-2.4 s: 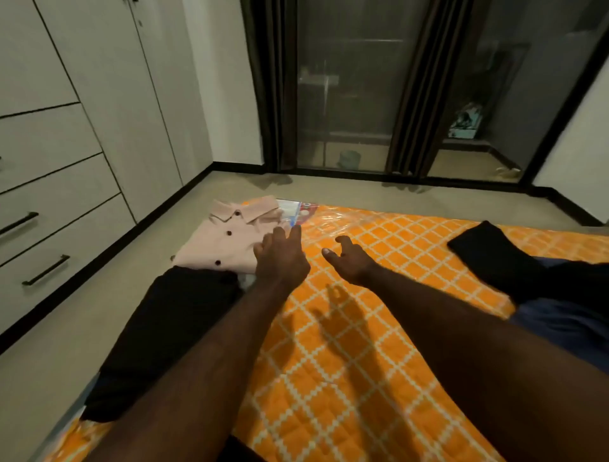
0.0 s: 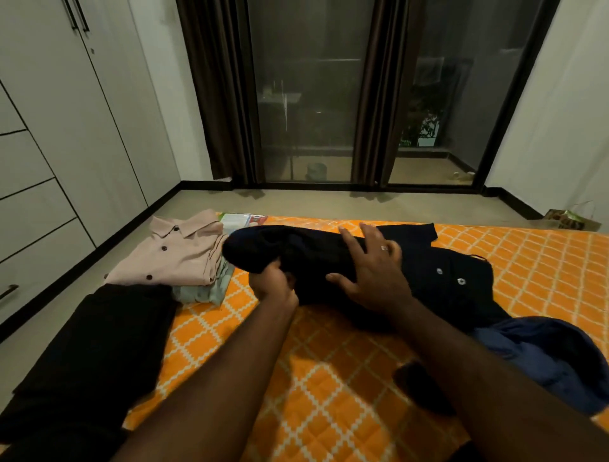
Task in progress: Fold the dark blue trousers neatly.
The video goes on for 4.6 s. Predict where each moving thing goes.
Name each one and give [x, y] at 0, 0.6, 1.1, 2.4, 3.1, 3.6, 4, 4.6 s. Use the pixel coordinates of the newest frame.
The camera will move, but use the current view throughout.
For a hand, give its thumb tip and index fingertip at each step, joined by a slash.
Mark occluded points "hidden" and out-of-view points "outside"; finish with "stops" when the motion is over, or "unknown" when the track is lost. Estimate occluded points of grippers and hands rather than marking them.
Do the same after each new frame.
dark blue trousers: [366, 271] [338, 283] [338, 287] [306, 310] [313, 301] [290, 298] [301, 300] [299, 294]
left hand: [284, 263]/[276, 255] [255, 304]/[241, 308] [341, 313]/[310, 256] [239, 274]/[231, 254] [292, 350]/[291, 340] [247, 272]/[248, 279] [284, 306]/[294, 278] [285, 338]/[279, 316]
right hand: [330, 273]/[346, 228] [401, 288]/[422, 293] [328, 251]/[319, 244] [365, 258]/[356, 266] [371, 263]/[375, 266] [326, 343]/[313, 285] [328, 301]/[322, 277] [363, 325]/[333, 282]

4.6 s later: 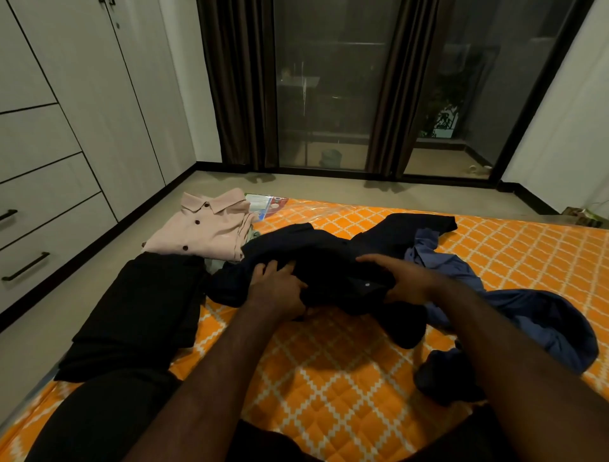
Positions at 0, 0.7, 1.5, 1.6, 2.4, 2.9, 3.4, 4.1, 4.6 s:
dark blue trousers: [328, 269] [332, 270] [333, 261] [332, 258] [341, 260] [346, 256] [346, 258] [327, 266] [308, 246]
left hand: [314, 308]/[307, 289] [274, 244]/[263, 251] [285, 226]/[276, 235] [263, 218]/[255, 227] [270, 217]/[264, 227] [357, 243]/[338, 254] [375, 269]/[350, 238] [306, 218]/[305, 211] [265, 191]/[270, 182]
right hand: [386, 301]/[359, 260] [389, 268]/[416, 273] [391, 287]/[389, 235] [403, 266]/[407, 228] [400, 221]/[413, 243] [345, 226]/[351, 241] [358, 217]/[345, 225] [345, 240]/[348, 232] [354, 211]/[372, 184]

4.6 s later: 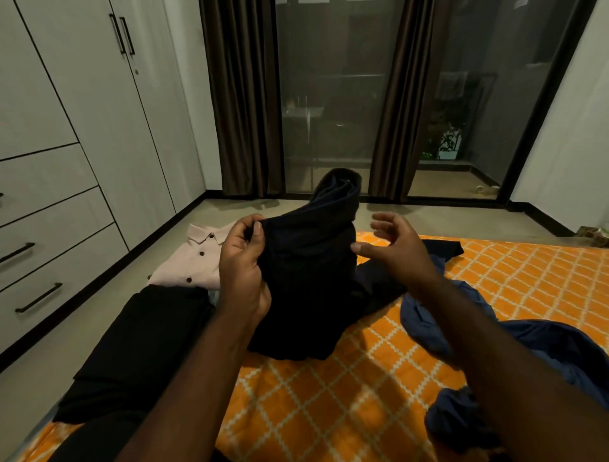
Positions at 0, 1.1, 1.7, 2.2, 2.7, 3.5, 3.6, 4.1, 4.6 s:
dark blue trousers: [306, 281] outside outside outside [342, 158] [334, 245] [339, 243] [323, 235] [326, 211]

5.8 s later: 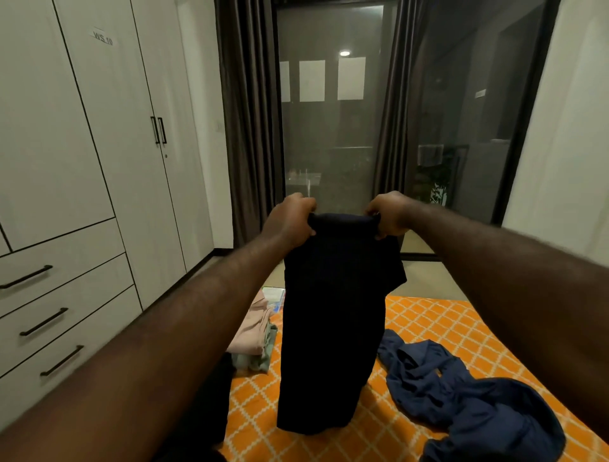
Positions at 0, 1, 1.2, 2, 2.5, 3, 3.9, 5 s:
dark blue trousers: [333, 314] [323, 303] [328, 273] [324, 355] [324, 360] [324, 365] [327, 366] [327, 353]
left hand: [313, 229]/[312, 216] [303, 207]/[306, 193] [305, 193]/[308, 184] [299, 430]/[312, 391] [319, 388]/[315, 357] [305, 401]/[305, 382] [283, 410]/[295, 383] [298, 366]/[299, 359]
right hand: [378, 237]/[368, 225] [367, 212]/[366, 205] [360, 191]/[359, 185] [369, 412]/[364, 417] [340, 374]/[344, 350] [339, 403]/[344, 379] [366, 402]/[359, 379] [363, 352]/[370, 370]

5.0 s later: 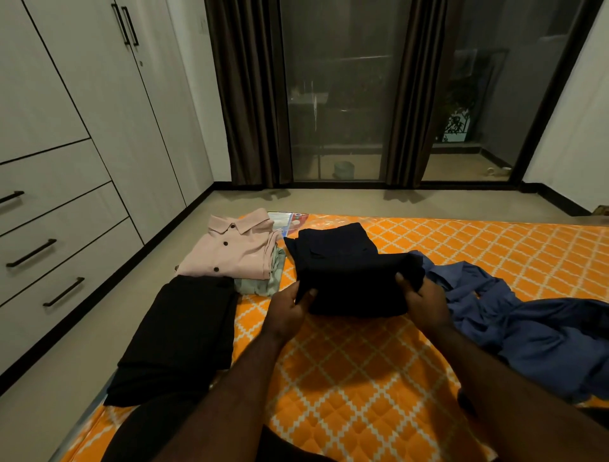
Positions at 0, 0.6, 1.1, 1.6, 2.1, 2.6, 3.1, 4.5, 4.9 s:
dark blue trousers: [350, 273] [344, 289] [347, 289] [356, 290] [361, 278] [352, 277] [355, 316] [353, 326] [357, 335]
left hand: [314, 288]/[316, 281] [304, 300]/[290, 312] [273, 308]/[289, 268] [327, 329]/[324, 289] [322, 297]/[311, 274] [306, 271]/[306, 264] [320, 285]/[310, 306] [331, 286]/[306, 279] [313, 278]/[303, 277]
right hand: [396, 271]/[404, 292] [384, 289]/[393, 300] [386, 291]/[394, 299] [398, 301]/[395, 302] [435, 247]/[406, 255] [385, 266]/[389, 251] [385, 280]/[405, 297] [348, 289]/[365, 290] [349, 295]/[372, 304]

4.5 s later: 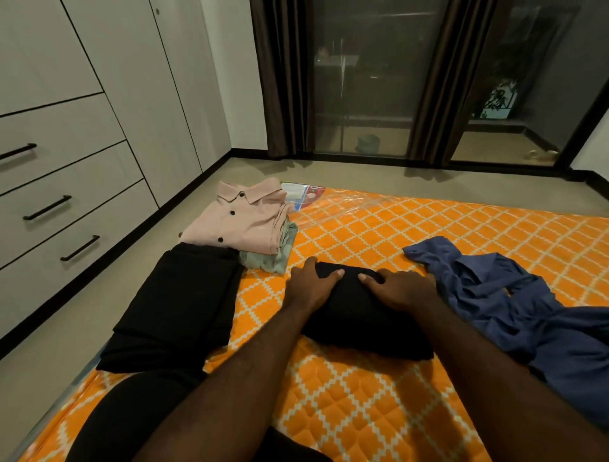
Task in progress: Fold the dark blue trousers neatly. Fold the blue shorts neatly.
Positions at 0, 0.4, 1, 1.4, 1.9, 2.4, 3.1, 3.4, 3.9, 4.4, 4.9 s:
dark blue trousers: [364, 314] [367, 326] [355, 318] [341, 304] [327, 292] [192, 275] [166, 299] [168, 298] [158, 294] stops
blue shorts: [531, 314] [531, 314] [531, 314] [531, 314] [531, 314] [531, 314] [531, 314] [531, 314] [531, 314] [601, 351] [557, 333]
left hand: [342, 269]/[316, 259] [323, 259]/[313, 256] [341, 299]/[302, 299] [338, 274]/[308, 275] [324, 278]/[313, 266] [177, 262]/[187, 246] [150, 279]/[148, 270] [165, 245]/[145, 240] [351, 257]/[322, 246] [394, 313]/[372, 298] [391, 322]/[378, 303]
right hand: [361, 274]/[380, 275] [362, 280]/[386, 292] [373, 277]/[388, 305] [374, 277]/[374, 298] [353, 264]/[333, 274] [219, 242]/[205, 258] [168, 267]/[201, 280] [201, 252]/[232, 268] [341, 248]/[367, 263] [458, 313]/[489, 303] [436, 306]/[445, 317]

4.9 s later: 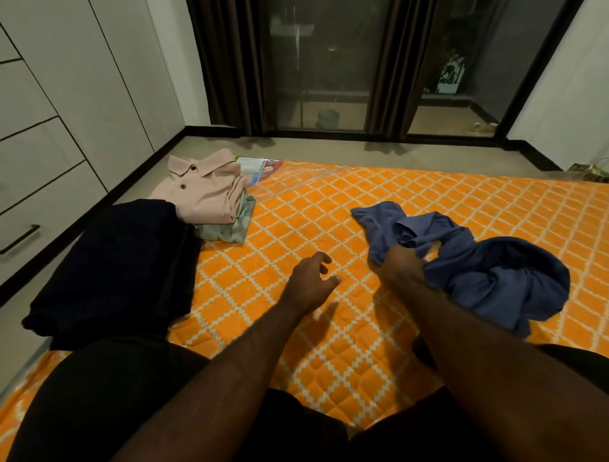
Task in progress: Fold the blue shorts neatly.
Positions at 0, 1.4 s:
blue shorts: [468, 265] [354, 267]
left hand: [342, 276]/[331, 261] [349, 263]/[319, 229]
right hand: [383, 261]/[390, 269] [343, 220]/[334, 218]

